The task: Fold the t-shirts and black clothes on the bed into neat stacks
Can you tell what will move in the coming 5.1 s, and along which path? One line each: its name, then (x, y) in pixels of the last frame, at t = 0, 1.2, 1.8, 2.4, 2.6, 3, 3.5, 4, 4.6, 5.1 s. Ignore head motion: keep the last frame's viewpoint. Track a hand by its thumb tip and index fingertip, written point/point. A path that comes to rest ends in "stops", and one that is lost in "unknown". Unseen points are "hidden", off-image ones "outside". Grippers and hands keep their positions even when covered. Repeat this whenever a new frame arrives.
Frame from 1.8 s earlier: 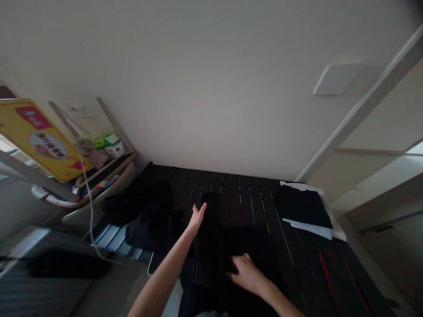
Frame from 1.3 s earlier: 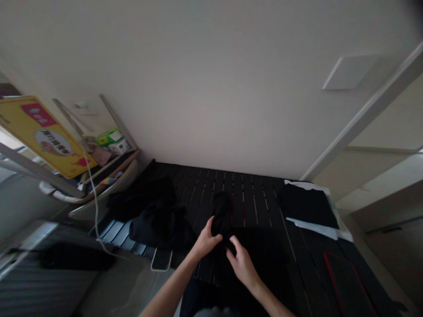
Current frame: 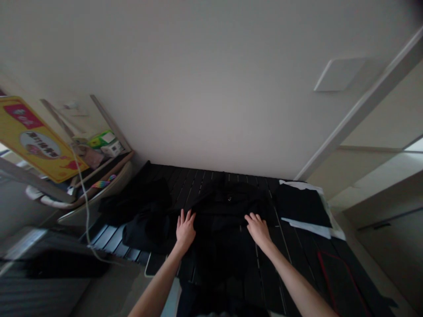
black t-shirt with small chest logo: (223, 227) (215, 217) (218, 202) (215, 209) (215, 209) (216, 229) (216, 243) (215, 235) (216, 230) (233, 234)
left hand: (190, 231)/(195, 213) (189, 195)/(181, 190) (210, 203)/(207, 192) (205, 199)/(202, 189) (185, 202)/(183, 194) (210, 269)/(209, 257) unknown
right hand: (254, 224)/(247, 217) (230, 201)/(235, 192) (240, 178)/(240, 178) (232, 197)/(234, 188) (239, 196)/(240, 189) (232, 277)/(222, 261) (282, 289)/(273, 293) (178, 293)/(165, 269) (197, 287)/(187, 279) (258, 223)/(264, 215)

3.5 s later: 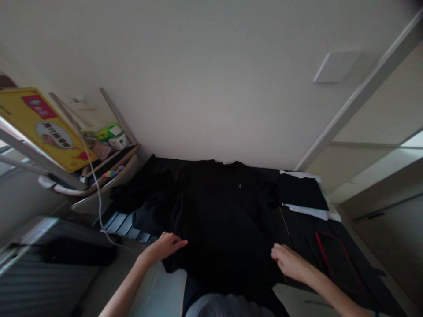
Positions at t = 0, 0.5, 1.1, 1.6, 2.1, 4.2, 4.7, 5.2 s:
black t-shirt with small chest logo: (221, 225) (221, 216) (221, 212) (237, 217) (235, 217) (224, 222) stops
right hand: (282, 259)/(274, 264) (189, 264)/(176, 245) (206, 259)/(196, 253) (260, 206)/(266, 199) (267, 195)/(272, 197) (252, 247)/(245, 237) (235, 269)/(219, 253) unknown

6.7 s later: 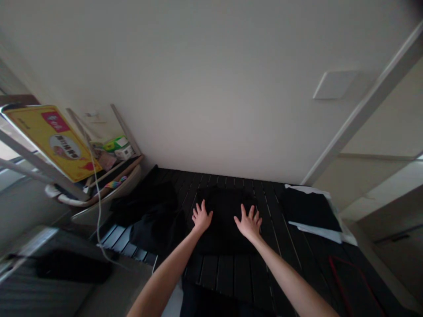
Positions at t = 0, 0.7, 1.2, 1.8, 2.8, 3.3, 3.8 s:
black t-shirt with small chest logo: (225, 220) (229, 230) (232, 236) (230, 235) (240, 235) (252, 235) (316, 210)
left hand: (211, 209)/(202, 199) (219, 220)/(209, 206) (218, 217)/(210, 204) (216, 209)/(213, 207) (232, 228)/(223, 211) (251, 222)/(245, 205) (268, 199)/(269, 177)
right hand: (236, 214)/(244, 204) (249, 222)/(243, 211) (260, 219)/(262, 212) (249, 206)/(248, 207) (252, 214)/(253, 210) (274, 213)/(276, 206) (285, 197)/(290, 184)

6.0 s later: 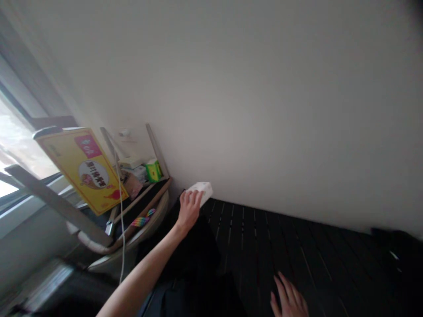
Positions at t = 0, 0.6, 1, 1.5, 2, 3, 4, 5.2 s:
white tissue pack: (200, 192) hidden hidden hidden hidden hidden outside outside
left hand: (194, 205)/(201, 192) outside outside outside outside outside outside outside

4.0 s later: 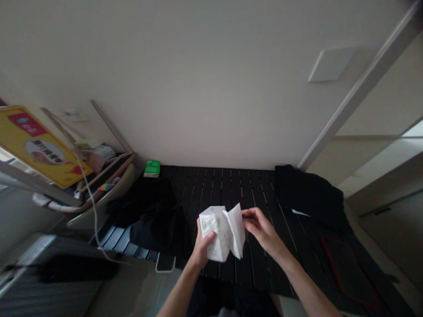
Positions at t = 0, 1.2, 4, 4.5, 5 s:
white tissue pack: (215, 232) (206, 238) hidden hidden hidden
white tissue sheet: (236, 230) (224, 232) hidden hidden hidden
left hand: (211, 233)/(209, 218) (202, 234)/(204, 227) unknown
right hand: (244, 223)/(245, 216) (230, 234)/(234, 237) (229, 215)/(228, 219) (236, 226)/(234, 229) (235, 229)/(234, 232)

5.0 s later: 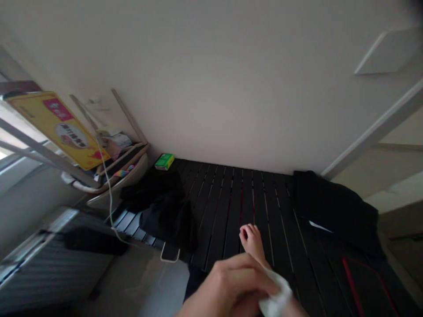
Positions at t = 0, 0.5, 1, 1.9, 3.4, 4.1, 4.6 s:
crumpled black garment: (169, 221) (169, 221) (168, 226) (254, 239) (263, 235) (246, 221) (242, 205)
right hand: (242, 231)/(241, 233) (241, 233)/(240, 235) (240, 233)/(239, 235) (264, 272)/(251, 260) (268, 217)/(265, 209) (280, 216)/(275, 209) (300, 184)/(294, 184)

